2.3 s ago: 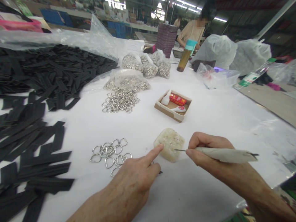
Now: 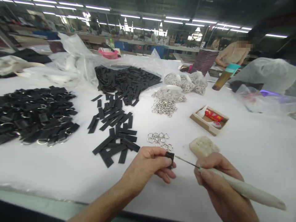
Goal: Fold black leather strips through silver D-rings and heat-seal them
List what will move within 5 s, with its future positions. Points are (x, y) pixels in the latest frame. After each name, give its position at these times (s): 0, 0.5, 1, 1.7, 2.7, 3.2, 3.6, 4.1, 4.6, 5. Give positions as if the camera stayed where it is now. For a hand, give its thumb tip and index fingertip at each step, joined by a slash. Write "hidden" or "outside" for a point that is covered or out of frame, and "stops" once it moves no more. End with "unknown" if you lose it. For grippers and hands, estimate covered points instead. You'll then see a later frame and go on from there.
white-wrapped heat-sealing tool: (231, 183) (200, 169) (198, 167) (212, 155) (201, 177) (196, 177) (193, 177) (189, 177) (172, 169) (165, 172)
folded black leather strip with D-ring: (170, 159) (155, 159) (157, 161) (153, 162) (137, 152) (130, 156) (122, 154) (39, 128) hidden hidden
left hand: (175, 161)/(176, 165) (159, 161)/(162, 164) (159, 161)/(162, 166) (158, 161)/(160, 169) (140, 153)/(141, 153) (134, 152)/(136, 156) (123, 150)/(127, 154) (62, 129)/(55, 121) (111, 155)/(118, 152) (107, 154)/(117, 150)
right hand: (202, 169)/(205, 172) (176, 163)/(179, 165) (175, 162)/(178, 166) (192, 153)/(197, 157) (177, 168)/(181, 165) unknown

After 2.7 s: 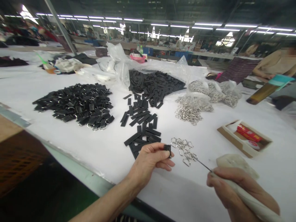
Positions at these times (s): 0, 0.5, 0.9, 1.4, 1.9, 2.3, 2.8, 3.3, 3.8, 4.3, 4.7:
white-wrapped heat-sealing tool: (243, 195) (235, 193) (230, 192) (223, 191) (199, 178) (189, 178) (208, 172) (193, 177) (201, 174) (188, 181) (209, 185)
folded black leather strip with D-ring: (167, 150) (161, 153) (155, 149) (96, 114) hidden hidden hidden hidden hidden hidden hidden
black leather strip: hidden hidden hidden hidden (144, 142) (143, 143) (174, 164) (179, 166) (175, 166) (177, 171) (178, 165)
silver D-ring: hidden hidden hidden hidden hidden hidden (191, 156) (183, 161) (192, 154) (181, 164) (179, 160)
left hand: (172, 152)/(172, 152) (165, 150)/(166, 154) (156, 146)/(158, 150) (109, 117)/(105, 110) (140, 147)/(144, 146) (138, 145)/(144, 144) (178, 164)/(181, 169) (183, 168)/(190, 160) (182, 167)/(185, 171) (180, 171)/(189, 174) (182, 168)/(183, 158)

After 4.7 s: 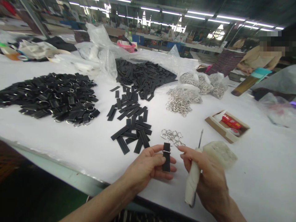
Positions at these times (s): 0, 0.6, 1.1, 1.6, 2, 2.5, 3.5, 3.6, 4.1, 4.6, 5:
white-wrapped heat-sealing tool: (194, 173) (188, 183) (188, 165) (188, 164) (188, 163) (189, 159) (185, 160) (185, 160) (238, 170) outside (275, 164)
black leather strip: (166, 157) (169, 156) (168, 152) (168, 153) (170, 153) (170, 151) (169, 152) (169, 152) (170, 155) (186, 156) (194, 159)
silver D-ring: (167, 152) (170, 157) (168, 156) hidden hidden hidden hidden hidden hidden (188, 163) (197, 167)
left hand: (170, 159)/(171, 149) (172, 153)/(170, 154) (175, 158)/(181, 157) (171, 155)/(179, 157) (171, 156)/(177, 162) (174, 156)/(181, 157) (173, 154)/(175, 162) (174, 154)/(176, 162) (175, 153)/(178, 161) (191, 157)/(191, 164) (200, 160)/(199, 169)
right hand: (186, 160)/(180, 161) (181, 168)/(176, 177) (176, 157)/(179, 157) (175, 155)/(178, 152) (175, 154)/(178, 153) (175, 150)/(180, 151) (175, 150)/(178, 153) (175, 150)/(178, 153) (211, 155)/(206, 154) (267, 156)/(272, 168) (248, 153)/(253, 163)

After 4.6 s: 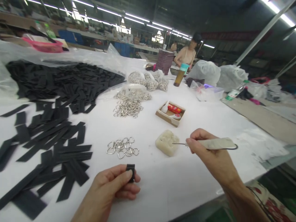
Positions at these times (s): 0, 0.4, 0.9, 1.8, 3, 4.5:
white-wrapped heat-sealing tool: (209, 144) (195, 140) (191, 137) (193, 147) (166, 160) hidden
black leather strip: (130, 172) (140, 170) (143, 171) (141, 172) (132, 177) hidden
silver D-ring: (133, 180) (143, 178) (146, 179) (144, 181) (134, 186) hidden
left hand: (135, 170)/(138, 178) (145, 168)/(147, 177) (150, 169)/(150, 178) (146, 171)/(150, 181) (135, 175)/(141, 183) unknown
right hand: (187, 138)/(192, 147) (180, 139)/(184, 146) (178, 140)/(182, 146) (182, 141)/(184, 151) (152, 157)/(157, 167) unknown

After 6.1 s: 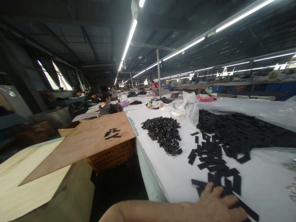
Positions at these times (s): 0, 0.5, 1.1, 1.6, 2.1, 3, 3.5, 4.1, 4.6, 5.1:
left hand: outside/(247, 215) outside (238, 221)/outside outside outside outside outside outside outside outside

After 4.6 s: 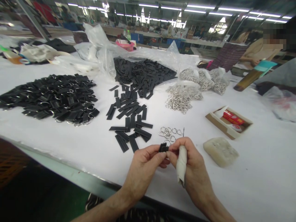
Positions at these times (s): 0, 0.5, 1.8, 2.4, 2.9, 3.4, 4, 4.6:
white-wrapped heat-sealing tool: (182, 160) (183, 158) (185, 159) (182, 157) (223, 167) outside (273, 155) (278, 158)
black leather strip: (163, 148) (163, 149) (164, 149) (164, 148) (164, 150) (173, 151) (202, 155) (201, 158)
silver D-ring: (165, 153) hidden hidden hidden hidden hidden (205, 163) (205, 166)
left hand: (167, 152)/(173, 151) (166, 153)/(173, 152) (169, 152)/(173, 156) (168, 150)/(172, 155) (167, 148)/(170, 154) (179, 149)/(180, 155) (207, 154)/(208, 163) (207, 157)/(209, 166)
right hand: (170, 152)/(174, 152) (170, 151)/(173, 149) (170, 150)/(173, 150) (170, 148)/(173, 149) (194, 148)/(195, 153) (259, 153)/(259, 166) (247, 145)/(252, 158) (250, 150)/(254, 160)

